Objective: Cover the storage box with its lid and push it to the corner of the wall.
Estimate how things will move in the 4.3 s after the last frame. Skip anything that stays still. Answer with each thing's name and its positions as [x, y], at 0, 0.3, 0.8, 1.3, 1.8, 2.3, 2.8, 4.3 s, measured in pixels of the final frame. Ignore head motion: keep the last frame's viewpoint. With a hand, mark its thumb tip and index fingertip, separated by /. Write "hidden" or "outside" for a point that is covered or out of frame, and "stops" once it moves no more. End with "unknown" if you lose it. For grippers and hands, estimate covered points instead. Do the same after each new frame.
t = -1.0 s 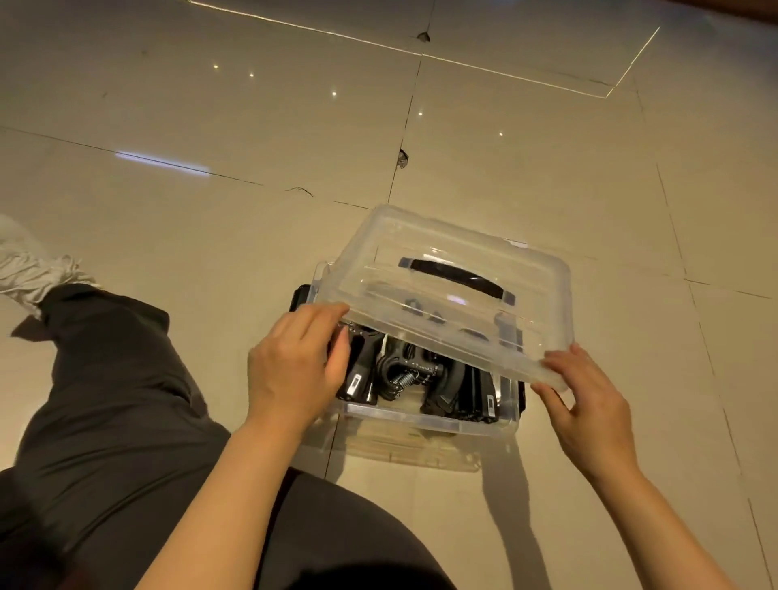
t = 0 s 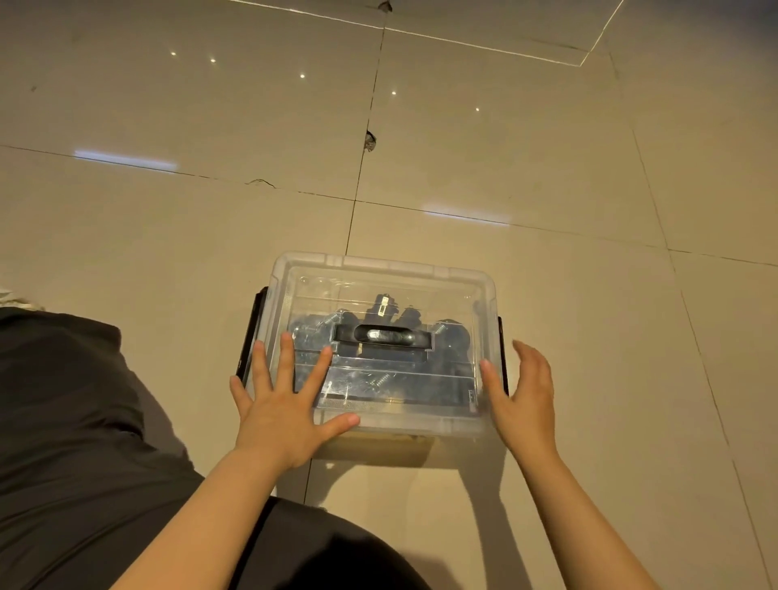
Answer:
clear plastic lid with black handle: [379, 343] [383, 344] [379, 342] [378, 342] [375, 344] [376, 341] [382, 336] [359, 377]
clear storage box with black latches: [379, 362] [383, 363] [380, 362] [369, 357] [364, 361] [362, 355] [366, 350] [325, 388]
left hand: [357, 415]/[327, 343] [361, 419]/[330, 343] [356, 416]/[323, 339] [277, 349]/[230, 321] [277, 350]/[230, 334] [265, 361]/[259, 306] [305, 377]/[311, 321] [291, 435]/[317, 367]
right hand: [483, 361]/[510, 342] [485, 351]/[519, 350] [488, 349]/[504, 334] [382, 371]/[403, 337] [384, 373]/[405, 336] [386, 372]/[406, 337] [389, 367]/[413, 328] [378, 385]/[405, 373]

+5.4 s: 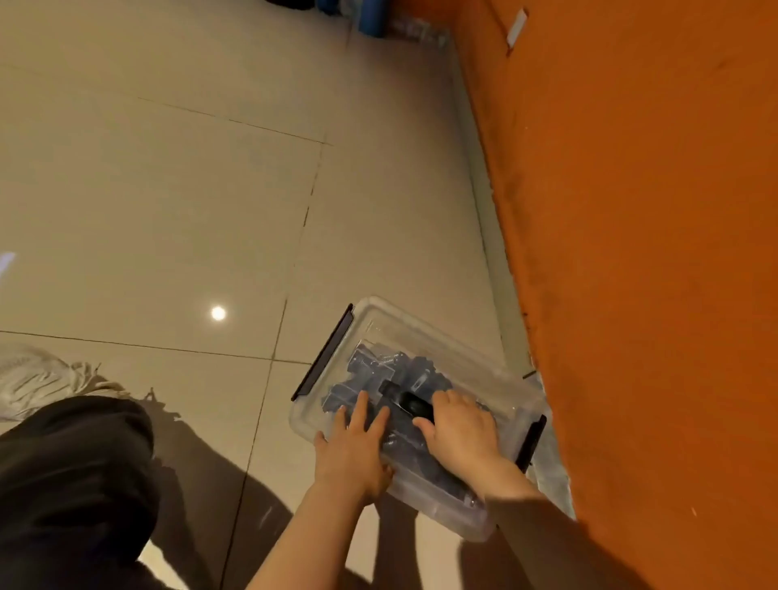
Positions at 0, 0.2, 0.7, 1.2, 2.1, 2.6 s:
clear plastic lid with black handle: [417, 411] [480, 475] [538, 565] [541, 557] [567, 573] [557, 534]
clear storage box with black latches: [413, 423] [475, 489] [530, 580] [535, 570] outside [554, 551]
left hand: [395, 459]/[389, 397] [443, 529]/[447, 456] outside/[499, 509] outside/[492, 525] [526, 578]/[503, 523] outside/[456, 578]
right hand: [414, 410]/[433, 397] [478, 460]/[495, 456] [527, 530]/[549, 529] [521, 550]/[536, 515] [495, 576]/[534, 507] [458, 496]/[460, 441]

